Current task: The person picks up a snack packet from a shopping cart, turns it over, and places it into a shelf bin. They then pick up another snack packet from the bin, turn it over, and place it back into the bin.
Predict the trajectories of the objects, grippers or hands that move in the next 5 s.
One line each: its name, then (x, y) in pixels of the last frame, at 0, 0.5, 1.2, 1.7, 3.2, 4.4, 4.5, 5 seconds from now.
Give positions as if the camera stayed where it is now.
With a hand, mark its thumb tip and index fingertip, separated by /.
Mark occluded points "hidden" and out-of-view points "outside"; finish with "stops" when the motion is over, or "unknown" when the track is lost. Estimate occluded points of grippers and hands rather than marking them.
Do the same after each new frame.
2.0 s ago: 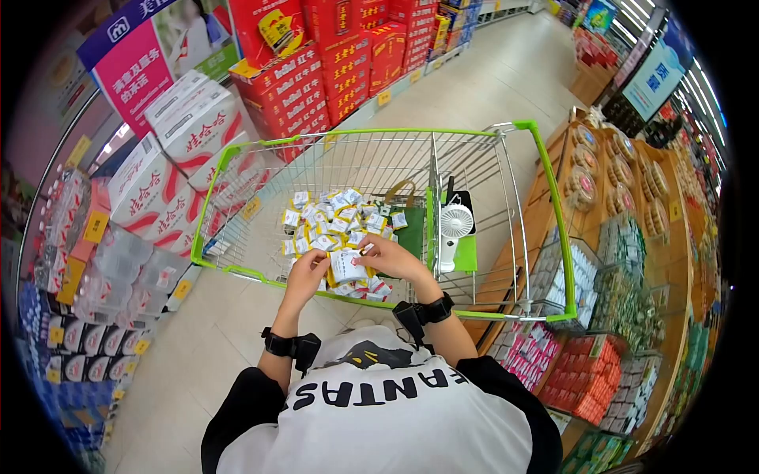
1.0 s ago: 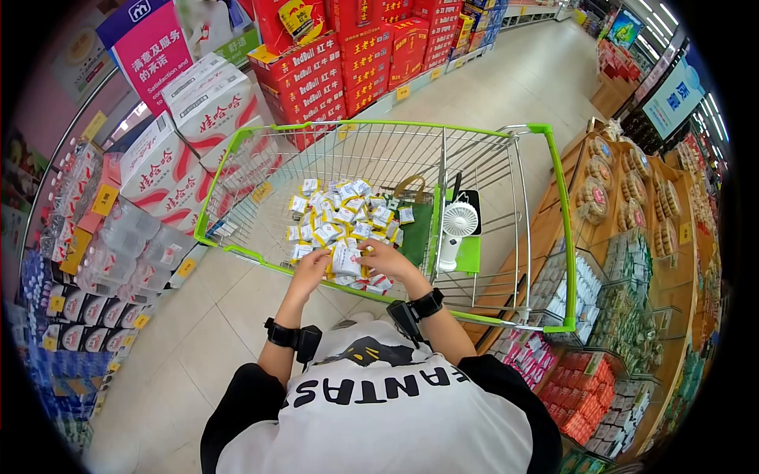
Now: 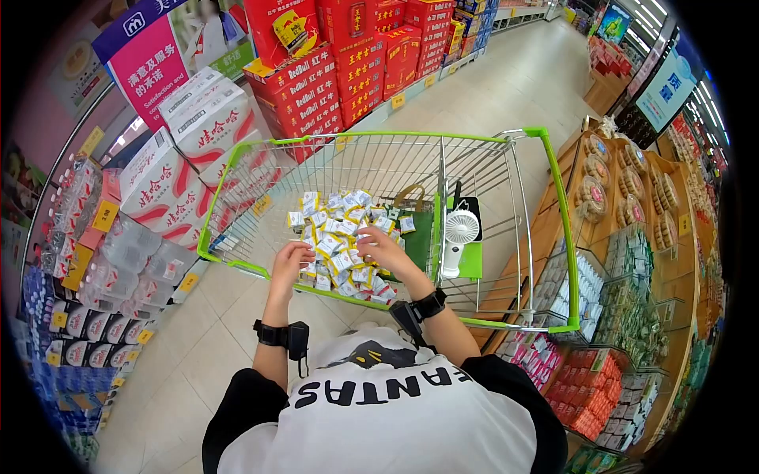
left hand: (302, 246)/(309, 245) (320, 237)/(326, 239) (420, 240)/(427, 246) (437, 271)/(442, 275) (491, 473)/outside (551, 464)/(546, 473) (560, 462)/(556, 471) (560, 462)/(555, 466)
right hand: (361, 246)/(357, 230) (367, 253)/(363, 245) (414, 291)/(409, 275) (419, 305)/(419, 291) outside outside outside (545, 471)/(540, 468)

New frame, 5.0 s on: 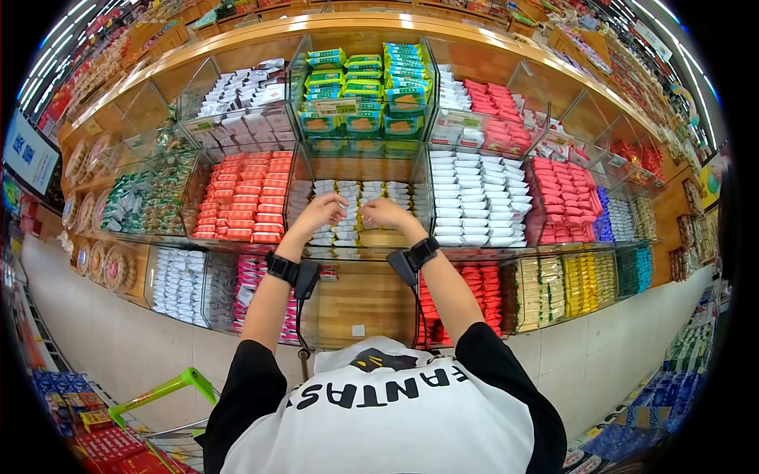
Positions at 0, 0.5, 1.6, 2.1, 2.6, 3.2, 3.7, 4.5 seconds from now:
left hand: (336, 201)/(346, 202) (342, 212)/(349, 215) (344, 212)/(348, 217) (343, 216)/(348, 217) (345, 217)/(350, 217) (345, 217)/(349, 219) (346, 219)/(350, 219) (356, 243)/(363, 229)
right hand: (359, 206)/(360, 210) (353, 236)/(357, 245) (354, 247)/(358, 246) (355, 248)/(357, 247) (359, 249)/(360, 246) (357, 250)/(364, 247) (354, 245)/(362, 242) (369, 232)/(375, 233)

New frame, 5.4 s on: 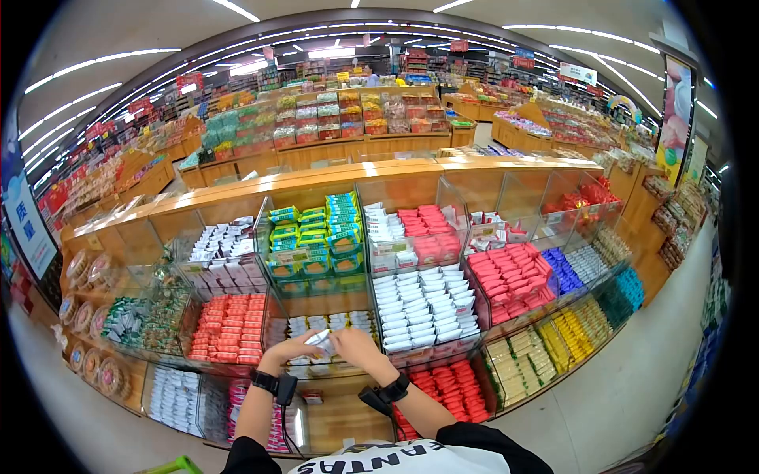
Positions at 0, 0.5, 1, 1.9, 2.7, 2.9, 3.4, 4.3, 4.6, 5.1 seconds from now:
bunch of white and yellow snack packets: (319, 340) (325, 381) (349, 407) (365, 427) (367, 457) (358, 457) outside outside outside hidden
left hand: (322, 352)/(324, 334) (321, 388)/(323, 370) (345, 417)/(344, 394) (366, 436)/(361, 411) (376, 469)/(356, 444) (371, 468)/(348, 446) outside/(319, 467) outside outside unknown
right hand: (332, 335)/(337, 338) (404, 341)/(406, 301) (519, 458)/outside (384, 426)/(366, 404) (381, 459)/(367, 441) (373, 459)/(359, 442) outside/(324, 468) outside outside unknown

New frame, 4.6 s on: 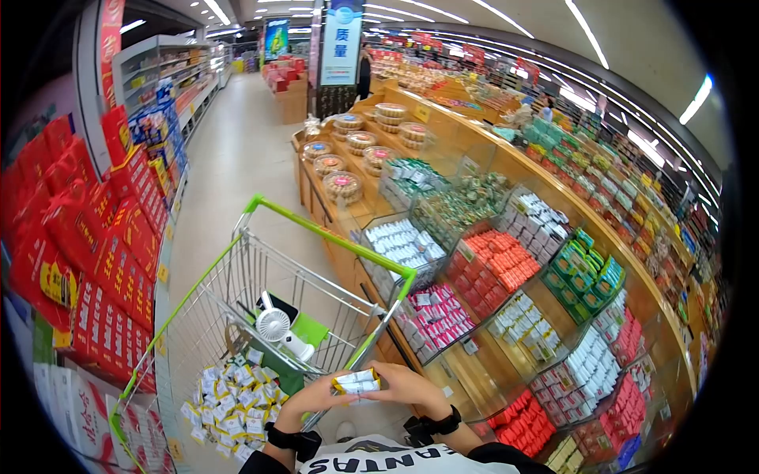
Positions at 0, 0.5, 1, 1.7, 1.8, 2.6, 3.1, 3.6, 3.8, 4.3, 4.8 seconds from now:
bunch of white and yellow snack packets: (356, 383) (295, 394) (254, 395) (267, 418) (266, 420) (228, 420) hidden hidden hidden hidden hidden
left hand: (355, 396)/(356, 376) (299, 407)/(294, 386) (262, 408)/(249, 395) (259, 422)/(242, 416) (259, 426)/(240, 421) (228, 433)/(213, 433) (195, 453)/(189, 443) unknown
right hand: (366, 392)/(368, 371) (304, 401)/(302, 379) (269, 399)/(259, 379) (265, 410)/(253, 394) (264, 413)/(252, 398) (235, 413)/(219, 398) (241, 397)/(225, 384) (242, 385)/(233, 385) (243, 382)/(237, 382) (245, 376)/(240, 377) (289, 366)/(281, 360)

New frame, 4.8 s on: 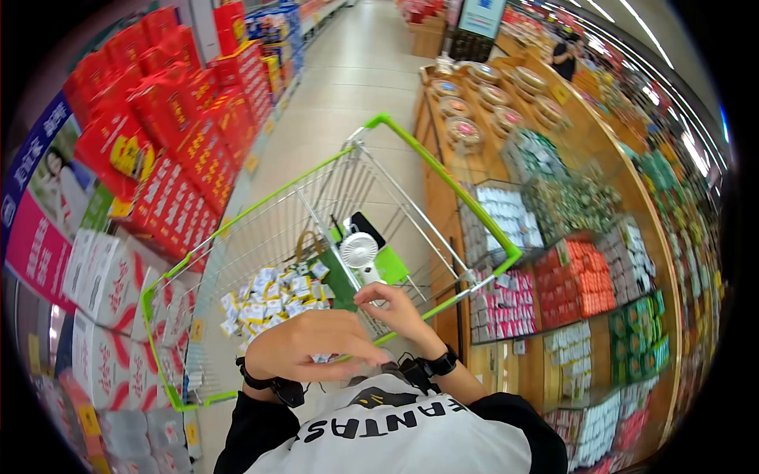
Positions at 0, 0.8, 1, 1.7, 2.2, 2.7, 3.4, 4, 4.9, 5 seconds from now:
left hand: (354, 361)/(378, 357) (433, 349)/(452, 347) (454, 362)/(476, 359) (529, 420)/(544, 420) (564, 442)/(574, 444) (579, 422)/(587, 424) (601, 371)/(609, 372) (616, 355)/(621, 357) (578, 354)/(572, 356) (577, 353)/(571, 354)
right hand: (366, 304)/(359, 296) (440, 326)/(438, 313) (463, 338)/(461, 326) (532, 390)/(536, 380) (570, 430)/(578, 420) (581, 424)/(590, 413) (600, 398)/(607, 389) (622, 390)/(628, 382) (579, 357)/(572, 362) (575, 357)/(569, 362)

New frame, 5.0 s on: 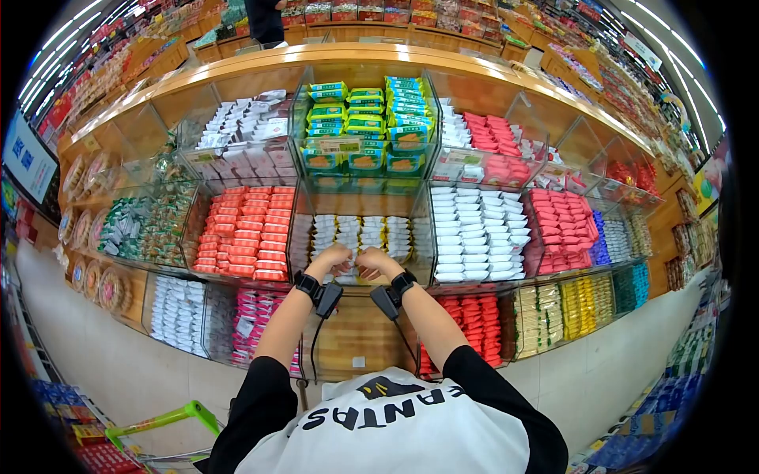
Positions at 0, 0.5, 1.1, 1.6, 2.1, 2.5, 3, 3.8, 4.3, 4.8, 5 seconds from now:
bunch of white and yellow snack packets: (347, 275) (350, 275) (349, 275) (351, 278) (353, 274) (355, 270) (355, 268) (368, 277) (358, 331) (363, 347) (367, 351)
left hand: (350, 250)/(350, 255) (351, 253)/(345, 263) (351, 259)/(348, 268) (359, 268)/(351, 270) (361, 266)/(353, 270) (360, 262)/(357, 270) (359, 256)/(357, 263) (360, 302)/(339, 258) (359, 343)/(345, 317) (372, 359)/(351, 336) (374, 362)/(353, 338)
right hand: (354, 256)/(358, 266) (356, 263)/(358, 272) (356, 265)/(358, 273) (354, 266)/(358, 275) (358, 273)/(364, 272) (357, 283)/(359, 272) (353, 282)/(356, 266) (379, 291)/(381, 261) (377, 341)/(365, 313) (389, 339)/(388, 317) (392, 337)/(392, 322)

